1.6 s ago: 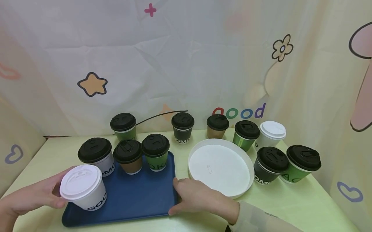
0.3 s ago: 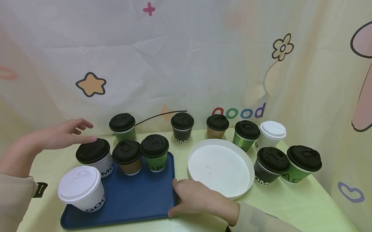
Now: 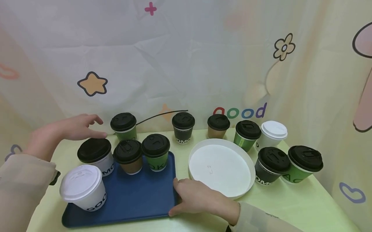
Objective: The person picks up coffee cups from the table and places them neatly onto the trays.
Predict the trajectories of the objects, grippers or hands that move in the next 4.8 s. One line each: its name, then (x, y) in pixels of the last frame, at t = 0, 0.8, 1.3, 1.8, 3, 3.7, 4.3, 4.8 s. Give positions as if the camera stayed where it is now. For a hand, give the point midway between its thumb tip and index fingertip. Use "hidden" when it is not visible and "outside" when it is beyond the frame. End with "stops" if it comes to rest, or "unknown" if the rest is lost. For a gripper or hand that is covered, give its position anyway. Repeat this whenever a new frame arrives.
green coffee cup with black lid: (124, 127) (126, 127) (126, 127) (127, 128) (134, 120) (133, 114) (129, 113) (127, 128)
left hand: (110, 129) (129, 121) (133, 121) (133, 120) (142, 113) (140, 107) (135, 105) (134, 118)

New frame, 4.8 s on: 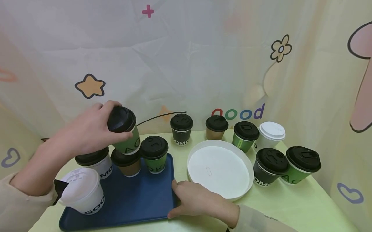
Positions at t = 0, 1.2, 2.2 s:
green coffee cup with black lid: (124, 130) (131, 186) (123, 184)
left hand: (132, 120) (142, 179) (139, 168)

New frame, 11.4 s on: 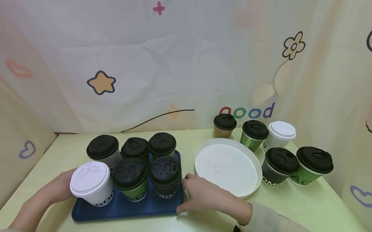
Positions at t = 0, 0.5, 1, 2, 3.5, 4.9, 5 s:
blue rectangular tray: (130, 204) (130, 204) (126, 201) (111, 189) stops
right hand: (180, 194) (181, 196) (177, 194) (162, 182) (213, 178) (236, 157) (236, 157)

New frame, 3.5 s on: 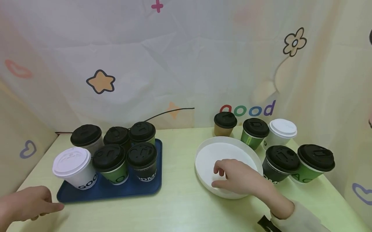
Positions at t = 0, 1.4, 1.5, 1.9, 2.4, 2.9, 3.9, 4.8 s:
white round tray: (228, 167) (227, 167) (226, 168) (221, 170) (216, 171) (208, 170) stops
left hand: (65, 203) (166, 190) (169, 185) (179, 177) (188, 172) (187, 168) (182, 165) (182, 165)
right hand: (213, 177) (237, 155) (237, 155) (238, 155) (235, 158) (230, 157) (266, 151) (275, 153)

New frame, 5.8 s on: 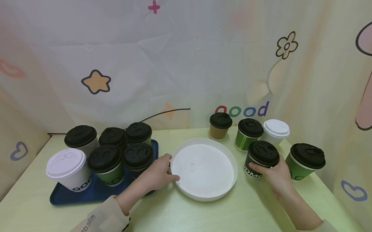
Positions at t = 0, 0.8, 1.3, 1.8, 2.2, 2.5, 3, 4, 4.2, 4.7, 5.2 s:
dark gray coffee cup with black lid: (261, 159) (234, 147) (203, 154) (191, 152) (184, 153) stops
right hand: (255, 154) (230, 145) (200, 152) (189, 150) (182, 150) (181, 150) (192, 152) (243, 140) (244, 141) (244, 136) (242, 133)

